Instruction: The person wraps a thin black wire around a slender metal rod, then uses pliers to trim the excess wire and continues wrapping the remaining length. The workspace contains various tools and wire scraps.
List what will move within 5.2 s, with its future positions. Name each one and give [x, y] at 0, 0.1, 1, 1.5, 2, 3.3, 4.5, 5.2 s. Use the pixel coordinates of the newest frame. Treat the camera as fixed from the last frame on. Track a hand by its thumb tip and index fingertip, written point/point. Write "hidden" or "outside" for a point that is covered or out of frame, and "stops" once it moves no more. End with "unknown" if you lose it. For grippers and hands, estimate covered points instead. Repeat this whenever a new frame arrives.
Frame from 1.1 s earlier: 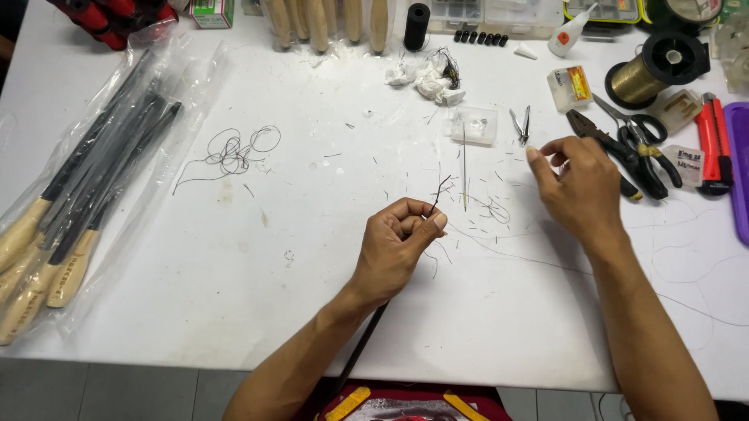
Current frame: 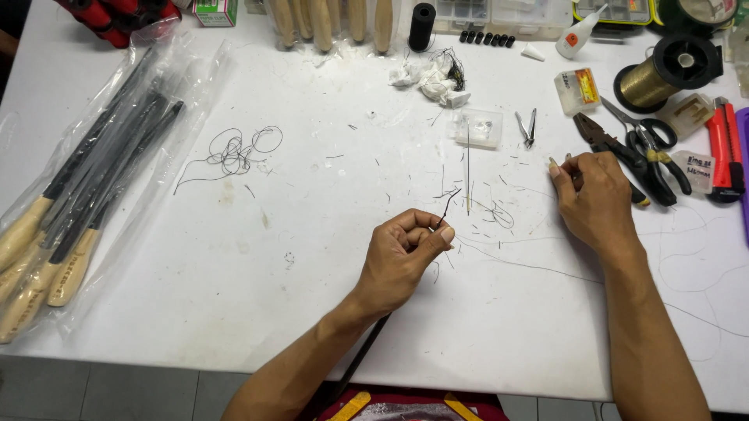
long thin metal needle: [469, 171] [469, 171] [469, 171] [466, 173] [519, 142] [516, 146] [466, 244] [489, 222]
left hand: [452, 230]/[445, 238] [453, 230]/[446, 237] [451, 232]/[449, 231] [452, 241]/[445, 223] [437, 225]/[444, 221] [411, 209]/[441, 220] [397, 207]/[437, 215] [405, 208]/[437, 214]
right hand: [555, 170]/[566, 174] [554, 171]/[565, 173] [468, 165]/[480, 171] [467, 161]/[475, 169] [527, 145]/[535, 154] [522, 148]/[528, 149] [489, 256]/[493, 258] [511, 239]/[520, 232]

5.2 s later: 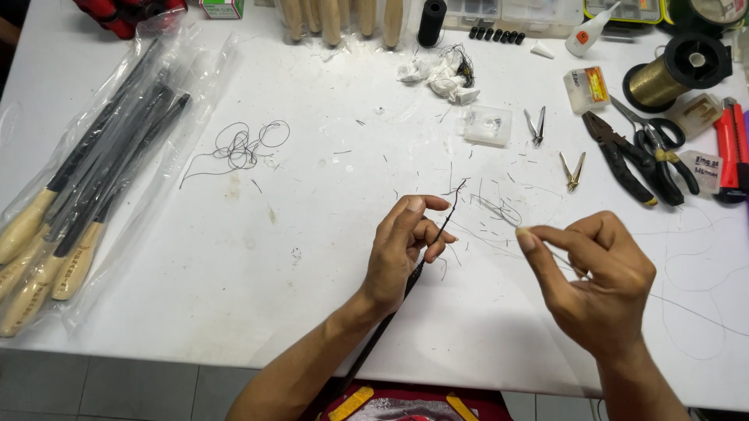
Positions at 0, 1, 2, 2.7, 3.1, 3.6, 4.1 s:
gold nail clipper: [572, 173] [572, 173] [534, 198] [492, 239] [490, 242] stops
long thin metal needle: [503, 218] [494, 174] stops
left hand: [417, 203]/[449, 210] [464, 235]/[450, 210] [471, 236]/[464, 234] [476, 242]/[477, 237] [470, 245]/[473, 244] [466, 248]/[469, 249] [468, 247]/[468, 250]
right hand: [523, 235]/[533, 228] [495, 159]/[504, 173] [534, 198]/[532, 203] [488, 261]/[522, 234] [486, 265]/[521, 240] [485, 267]/[519, 247] [486, 264]/[515, 247]

